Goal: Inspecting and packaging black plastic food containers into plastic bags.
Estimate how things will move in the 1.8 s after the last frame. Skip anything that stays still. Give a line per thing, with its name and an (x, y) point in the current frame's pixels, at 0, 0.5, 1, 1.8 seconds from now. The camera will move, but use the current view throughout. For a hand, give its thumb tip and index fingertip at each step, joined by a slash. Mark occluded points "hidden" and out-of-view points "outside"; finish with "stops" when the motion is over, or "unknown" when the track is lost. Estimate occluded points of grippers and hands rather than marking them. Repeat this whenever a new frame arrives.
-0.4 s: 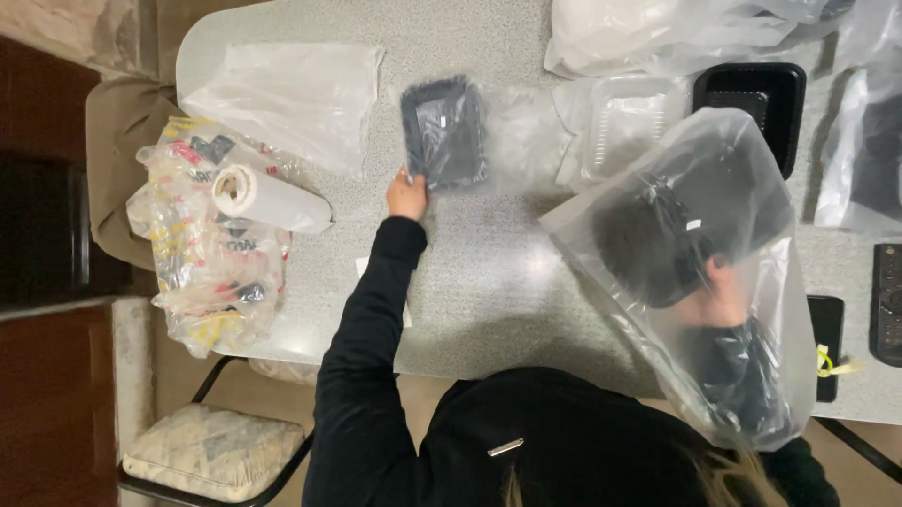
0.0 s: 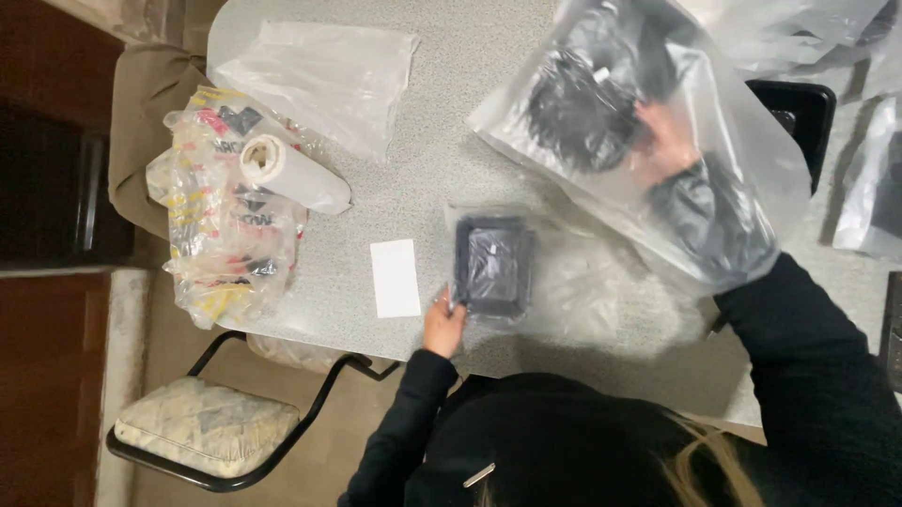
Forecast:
small black container in clear plastic bag: (495, 268) (509, 274) (515, 276) (524, 281)
large black container in translucent plastic bag: (606, 87) (495, 16) (510, 27) (536, 88)
left hand: (459, 304)/(457, 287) (473, 314)/(462, 284) (475, 312)/(465, 283) (486, 283)/(474, 261)
right hand: (651, 114)/(636, 98) (517, 5)/(516, 1) (528, 13)/(524, 6) (649, 308)/(664, 313)

